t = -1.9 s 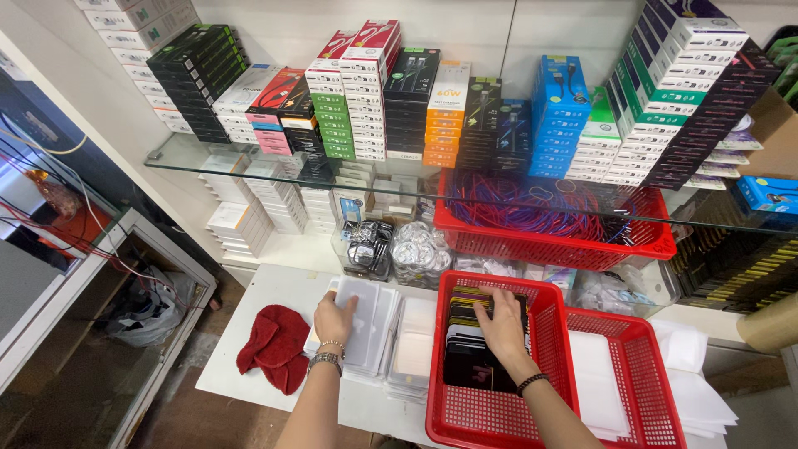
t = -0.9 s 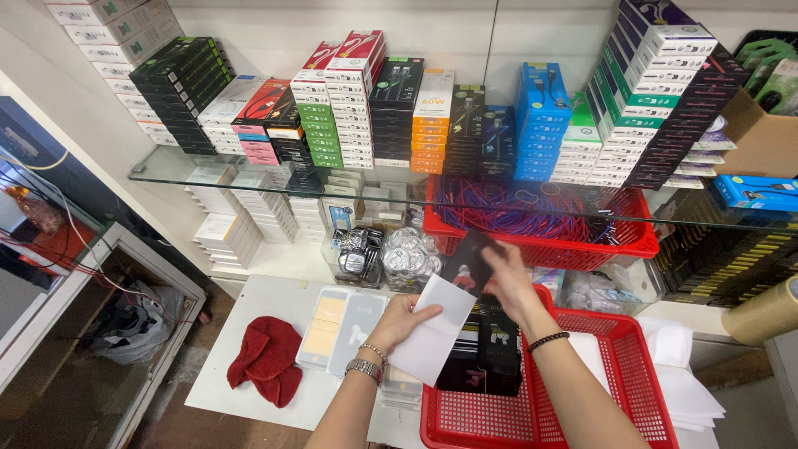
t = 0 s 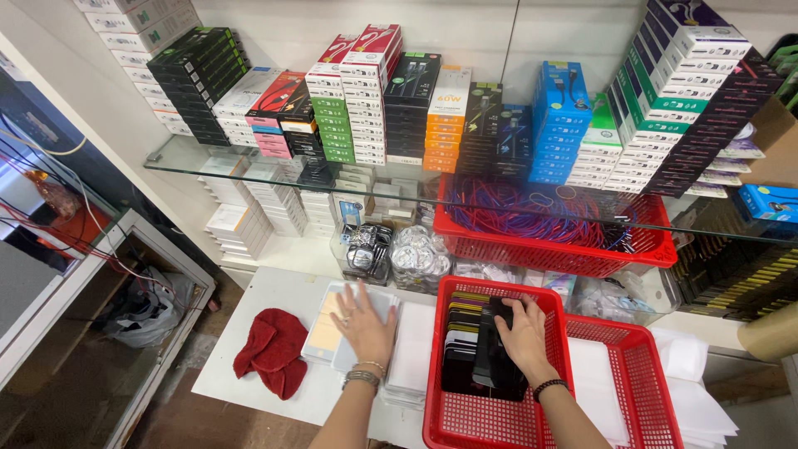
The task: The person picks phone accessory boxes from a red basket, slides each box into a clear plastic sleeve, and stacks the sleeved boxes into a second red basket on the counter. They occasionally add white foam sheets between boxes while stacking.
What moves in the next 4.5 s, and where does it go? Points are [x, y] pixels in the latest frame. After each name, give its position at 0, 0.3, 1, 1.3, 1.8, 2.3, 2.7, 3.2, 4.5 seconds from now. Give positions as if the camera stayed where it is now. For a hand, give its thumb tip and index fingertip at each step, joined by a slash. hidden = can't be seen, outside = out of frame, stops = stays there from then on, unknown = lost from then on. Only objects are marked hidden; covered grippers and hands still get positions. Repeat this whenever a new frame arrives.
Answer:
black screen protector: [504, 343] [485, 373] [480, 348] hidden hidden hidden hidden hidden hidden
black screen protector: [359, 327] [359, 326] [430, 325] [451, 334] [455, 342] [499, 335] [497, 337] [498, 343] [502, 345]
white foam sleeve: [359, 327] [358, 327] [432, 323] [455, 334] [461, 343] [417, 333] [405, 360] stops
black screen protector: hidden hidden [363, 329] [363, 329] [363, 329] [363, 329] [363, 329] [374, 312] [434, 330]
white foam sleeve: hidden hidden [363, 329] [363, 329] [363, 329] [363, 329] [363, 329] [374, 312] [435, 331]
left hand: [397, 308]/[358, 280] [367, 309]/[338, 305] [430, 300]/[434, 302] [459, 315]/[459, 313] [465, 325]/[463, 322] [415, 325]/[400, 302] [382, 316]/[343, 299] [374, 287]/[367, 284] [435, 313]/[432, 317]
right hand: [495, 315]/[506, 295] [478, 320]/[487, 298] [479, 356]/[496, 321] [490, 327]/[496, 296] [487, 309]/[486, 307] [516, 294]/[520, 288] [494, 347]/[498, 316] [489, 313]/[493, 300] [472, 299]/[466, 293]

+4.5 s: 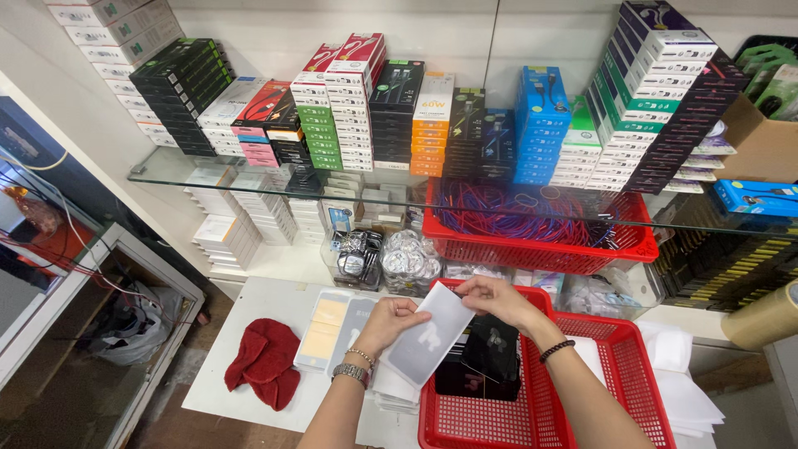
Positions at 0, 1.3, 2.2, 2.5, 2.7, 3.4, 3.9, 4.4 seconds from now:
black screen protector: [428, 334] [494, 337] [498, 345] [498, 345] [498, 345] [498, 345] hidden hidden
white foam sleeve: [428, 334] [399, 378] [399, 378] [399, 378] [399, 378] [399, 378] hidden hidden
black screen protector: [354, 327] [354, 327] [423, 329] [430, 331] [429, 334] [436, 328] [496, 319] [490, 340]
white foam sleeve: [354, 327] [354, 327] [423, 329] [429, 331] [428, 334] [433, 331] [405, 335] [402, 375]
left hand: [428, 317]/[425, 321] [384, 323]/[346, 307] [429, 316]/[426, 316] [434, 321]/[434, 317] [431, 321]/[433, 317] [436, 319]/[434, 317] [406, 320]/[396, 315] [382, 323]/[347, 297]
right hand: [464, 302]/[458, 296] [491, 336]/[504, 314] [459, 297]/[455, 295] [459, 306]/[464, 310] [476, 281]/[477, 290] [475, 294]/[474, 296] [514, 296]/[517, 277] [498, 332]/[507, 303]

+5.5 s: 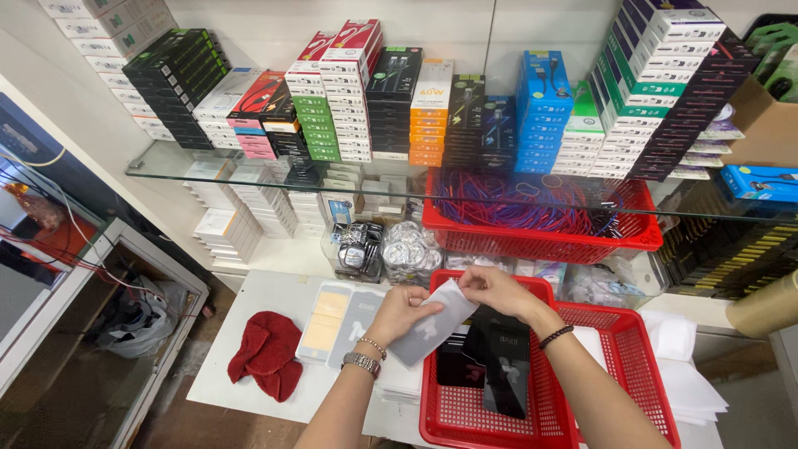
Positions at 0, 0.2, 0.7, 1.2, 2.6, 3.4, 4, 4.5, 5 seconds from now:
black screen protector: [430, 324] [477, 276] [499, 346] [505, 366] hidden hidden hidden hidden hidden
white foam sleeve: [430, 323] [426, 324] [407, 341] [407, 341] hidden hidden hidden hidden hidden
black screen protector: [357, 324] [357, 324] [357, 324] [365, 309] [496, 345] [468, 349] [468, 349] [468, 349] hidden
white foam sleeve: [357, 324] [357, 324] [357, 324] [365, 309] [401, 359] [401, 359] [401, 359] [401, 359] hidden
black screen protector: hidden hidden hidden hidden [362, 333] [418, 300] [440, 301] [499, 289] [480, 323]
white foam sleeve: hidden hidden hidden hidden [361, 333] [418, 300] [441, 301] [379, 307] [391, 358]
left hand: [439, 308]/[434, 308] [429, 309]/[429, 305] [393, 312]/[365, 285] [362, 288]/[362, 287] [371, 321]/[347, 317] [423, 286]/[418, 289] [433, 291]/[434, 295] [379, 299]/[376, 303] [370, 318]/[343, 314]
right hand: [461, 293]/[462, 291] [505, 249]/[502, 247] [495, 305]/[496, 297] [471, 277]/[470, 269] [499, 306]/[499, 294] [454, 270]/[459, 269] [474, 255]/[470, 254] [526, 244]/[525, 238] [492, 312]/[508, 287]

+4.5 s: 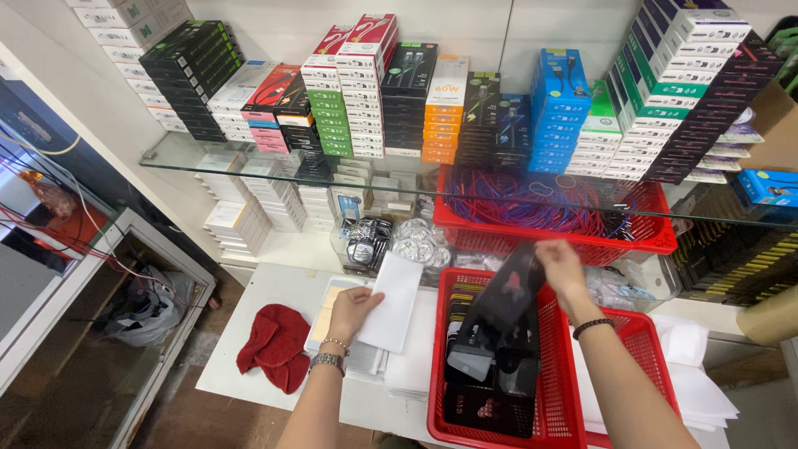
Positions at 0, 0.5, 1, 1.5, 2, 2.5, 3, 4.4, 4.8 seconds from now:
black screen protector: [511, 288] [489, 321] [477, 353] [477, 353] hidden hidden hidden hidden hidden
white foam sleeve: [390, 302] [402, 353] [402, 353] [402, 353] hidden hidden hidden hidden hidden
black screen protector: [364, 320] [369, 321] [416, 302] [434, 305] [496, 335] [506, 333] [510, 326] hidden hidden
white foam sleeve: [364, 320] [369, 321] [416, 302] [434, 305] [411, 330] [403, 346] [403, 346] hidden hidden
black screen protector: hidden hidden hidden [363, 316] [363, 316] [364, 327] [422, 297] [513, 324] [513, 324]
white foam sleeve: hidden hidden hidden [363, 316] [363, 316] [364, 327] [422, 297] [400, 340] [400, 340]
black screen protector: hidden hidden hidden hidden hidden hidden hidden [365, 329] [346, 315]
white foam sleeve: hidden hidden hidden hidden hidden hidden hidden [365, 329] [346, 315]
left hand: [385, 295]/[382, 299] [376, 314]/[349, 309] [415, 288]/[415, 289] [437, 290]/[439, 290] [409, 312]/[396, 300] [372, 311]/[350, 311] [425, 284]/[426, 282] [367, 301]/[352, 307] [354, 303]/[338, 305]
right hand: [534, 244]/[534, 238] [498, 311]/[515, 287] [467, 260]/[461, 256] [464, 266]/[466, 270] [501, 286]/[502, 286] [492, 295]/[491, 291] [455, 260]/[449, 261] [481, 283]/[476, 277] [477, 285]/[472, 281]

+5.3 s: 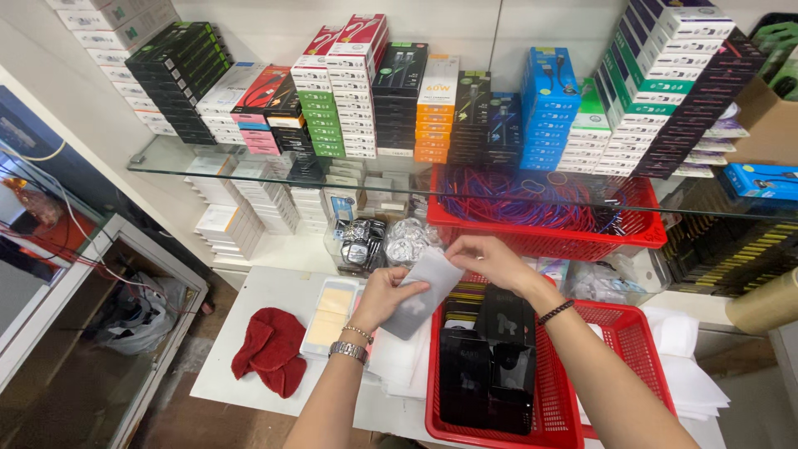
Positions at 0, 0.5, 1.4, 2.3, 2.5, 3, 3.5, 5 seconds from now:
black screen protector: [420, 294] [481, 246] [474, 323] [406, 283] [431, 297] [447, 306] [461, 323] [486, 289]
white foam sleeve: [420, 294] [410, 313] [402, 317] stops
left hand: [426, 287]/[427, 281] [412, 298]/[407, 297] [457, 299]/[450, 281] [403, 263]/[426, 266] [431, 276]/[458, 285] [447, 297]/[470, 301] [458, 312]/[488, 322] [494, 317]/[481, 272]
right hand: [453, 260]/[448, 261] [513, 227]/[507, 225] [484, 299]/[477, 285] [470, 345]/[489, 342] [479, 284]/[478, 287] [506, 358]/[507, 345] [489, 271]/[497, 249] [473, 300]/[500, 241]

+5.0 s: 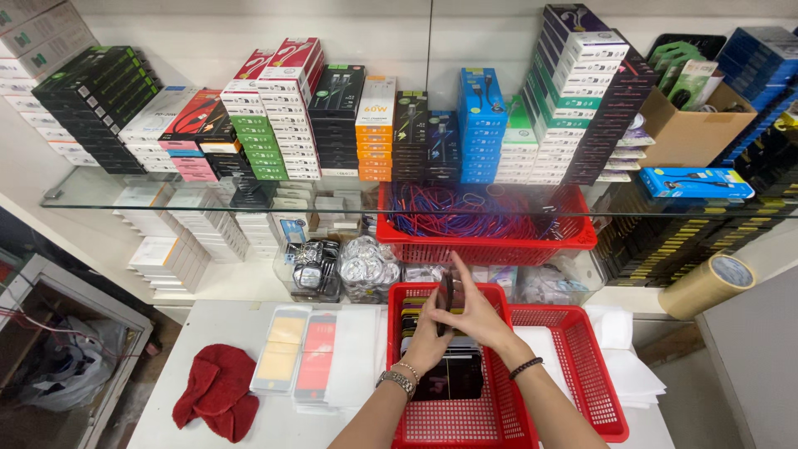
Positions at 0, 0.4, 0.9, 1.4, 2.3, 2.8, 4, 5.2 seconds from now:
black screen protector: [444, 303] [437, 315] [439, 317] [447, 300] [412, 302] [423, 322] [449, 364] [453, 359]
left hand: [454, 329]/[438, 285] [456, 339]/[431, 294] [459, 350]/[434, 292] [454, 346]/[443, 299] [401, 295]/[434, 292] [426, 324]/[446, 318] [439, 400]/[441, 325] [438, 379]/[439, 316]
right hand: [431, 316]/[453, 254] [421, 341]/[433, 277] [424, 346]/[428, 285] [435, 325]/[435, 278] [437, 287]/[436, 293] [469, 247]/[451, 257] [457, 395]/[455, 365] [443, 346]/[437, 357]

